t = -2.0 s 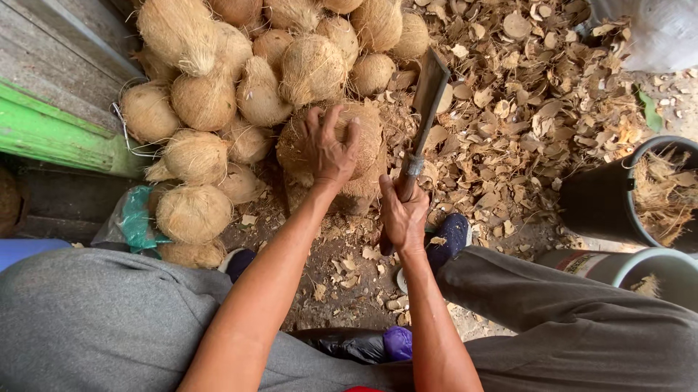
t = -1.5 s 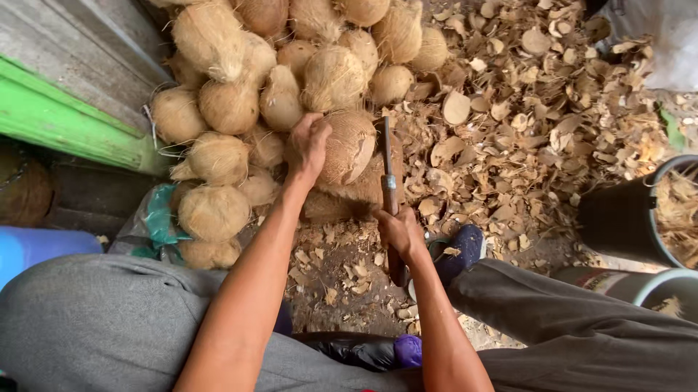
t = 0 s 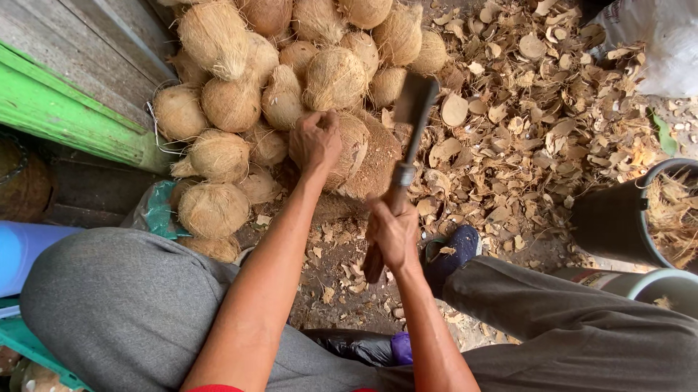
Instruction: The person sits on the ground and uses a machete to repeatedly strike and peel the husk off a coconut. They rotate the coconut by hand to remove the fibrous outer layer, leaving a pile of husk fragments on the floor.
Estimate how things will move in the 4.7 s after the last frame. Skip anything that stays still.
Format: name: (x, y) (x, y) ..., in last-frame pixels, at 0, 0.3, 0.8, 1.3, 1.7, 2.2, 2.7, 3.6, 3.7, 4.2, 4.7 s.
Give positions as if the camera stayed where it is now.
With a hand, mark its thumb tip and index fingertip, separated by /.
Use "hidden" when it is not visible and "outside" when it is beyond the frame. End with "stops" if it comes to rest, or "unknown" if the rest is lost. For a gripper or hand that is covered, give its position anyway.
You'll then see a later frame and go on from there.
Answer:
wooden-handled machete: (406, 170) (380, 184) (412, 160) (386, 176) (391, 174) (407, 162) (373, 193) (426, 159) (431, 165) (453, 163) (388, 172)
left hand: (337, 113)/(333, 126) (343, 112)/(336, 120) (344, 123)/(335, 126) (323, 120)/(324, 124) (332, 119)/(328, 126) (331, 127)/(323, 141) (329, 135)/(313, 124) (339, 109)/(320, 112) (345, 114)/(329, 116) (343, 117)/(336, 118) (341, 112)/(331, 112)
right hand: (375, 202)/(377, 219) (366, 201)/(370, 216) (377, 194)/(382, 213) (370, 203)/(374, 217) (370, 203)/(372, 214) (370, 202)/(370, 215) (361, 219)/(363, 223) (399, 190)/(406, 214) (395, 193)/(400, 216) (394, 194)/(397, 217) (370, 191)/(376, 207)

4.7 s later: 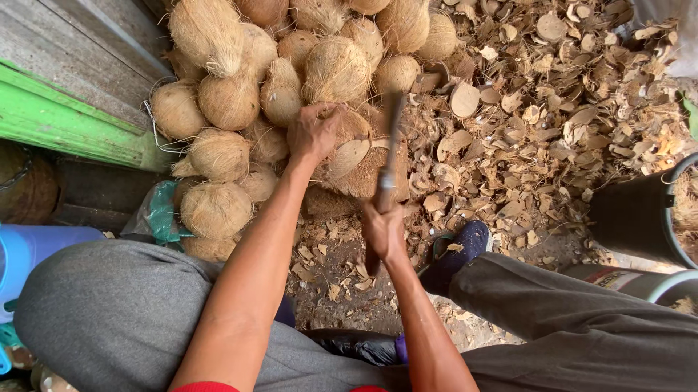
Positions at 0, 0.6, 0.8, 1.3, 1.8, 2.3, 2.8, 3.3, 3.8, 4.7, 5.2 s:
wooden-handled machete: (387, 175) (421, 150) (377, 184) (383, 190) (386, 186) (387, 176) (384, 191) (392, 182) (389, 187) (393, 195) (365, 196)
partly shelled brown coconut: (334, 145) (332, 142) (334, 149) (335, 149) (334, 151) (331, 148) (335, 151) (340, 146) (341, 148) (344, 152) (311, 158)
left hand: (341, 113)/(332, 113) (334, 115)/(325, 129) (339, 117)/(324, 118) (345, 118)/(331, 120) (343, 115)/(331, 122) (340, 112)/(332, 112) (357, 128)/(319, 113) (348, 140)/(331, 111) (344, 129)/(336, 120) (344, 131)/(329, 115) (299, 122)/(285, 125)
right hand: (369, 195)/(374, 211) (384, 192)/(387, 217) (362, 205)/(366, 219) (361, 211)/(363, 225) (369, 206)/(371, 217) (365, 200)/(364, 213) (373, 215)/(376, 229) (373, 211)/(373, 220) (375, 209)/(378, 225) (372, 212)/(371, 222) (352, 221)/(354, 224)

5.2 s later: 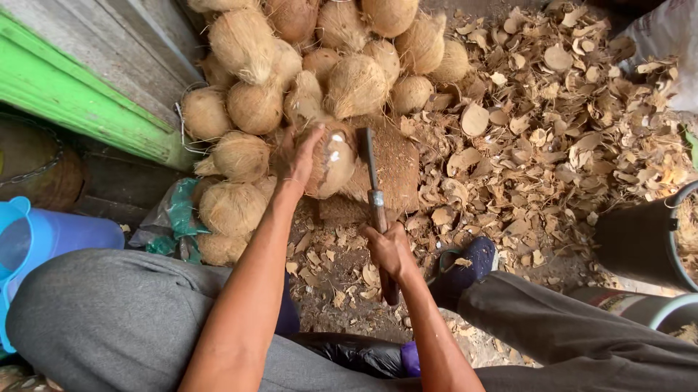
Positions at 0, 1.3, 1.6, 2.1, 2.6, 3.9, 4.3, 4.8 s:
wooden-handled machete: (376, 200) (394, 190) (401, 191) (400, 192) (437, 174) (393, 193) (415, 193) (397, 192)
partly shelled brown coconut: (325, 159) (332, 158) (343, 152) (345, 153) (345, 153) (343, 156) (348, 152) (346, 159)
left hand: (316, 123)/(300, 125) (338, 135)/(317, 129) (354, 121)/(332, 116) (356, 119)/(338, 115) (356, 123)/(335, 120) (356, 150)/(339, 124) (350, 125)/(343, 125) (349, 127)/(336, 120)
right hand: (363, 225)/(364, 228) (381, 214)/(383, 232) (381, 214)/(384, 230) (381, 214)/(378, 225) (386, 211)/(387, 228) (372, 219)/(376, 228) (387, 214)/(390, 229) (371, 217)/(379, 231)

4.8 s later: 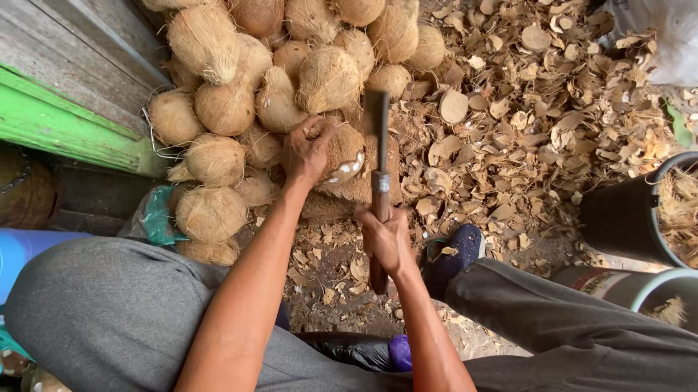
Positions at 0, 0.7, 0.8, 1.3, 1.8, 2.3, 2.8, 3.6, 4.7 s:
wooden-handled machete: (381, 182) (372, 192) (380, 200) (372, 200) (386, 191) (374, 186) (384, 171) (402, 170) (388, 179)

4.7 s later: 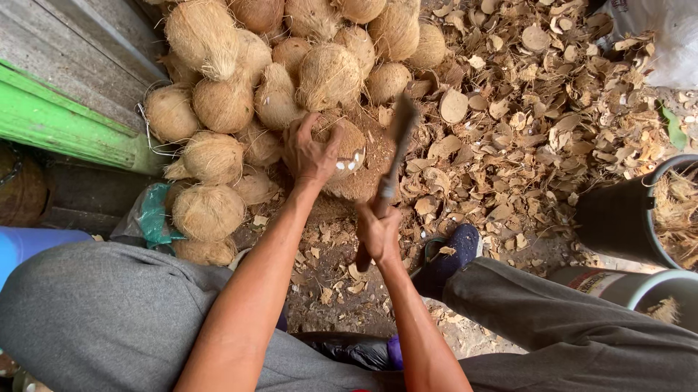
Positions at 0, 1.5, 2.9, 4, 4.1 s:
wooden-handled machete: (389, 182) (370, 182) (375, 186) (422, 168) (435, 168)
right hand: (361, 203)/(364, 214) (362, 203)/(369, 215) (352, 208)/(358, 219) (371, 199)/(377, 217) (374, 196)/(380, 216)

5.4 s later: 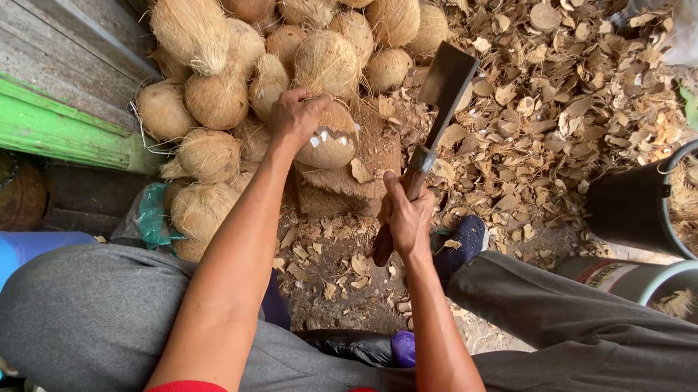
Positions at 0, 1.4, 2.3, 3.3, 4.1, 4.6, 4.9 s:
wooden-handled machete: (428, 151) (408, 160) (376, 161) (354, 182) (353, 194) (357, 198) (359, 194)
partly shelled brown coconut: (324, 135) (330, 138) (311, 145) (305, 144) (306, 147) stops
left hand: (326, 98)/(304, 93) (335, 99)/(316, 106) (311, 125)/(293, 119) (302, 111)/(283, 110) (313, 113)/(299, 110) (306, 114)/(296, 117) (298, 110)/(279, 115)
right hand: (385, 182)/(388, 204) (368, 185)/(371, 202) (354, 192)/(357, 210) (344, 202)/(352, 218) (343, 205)/(352, 225) (348, 211)/(348, 211) (345, 209)/(347, 217)

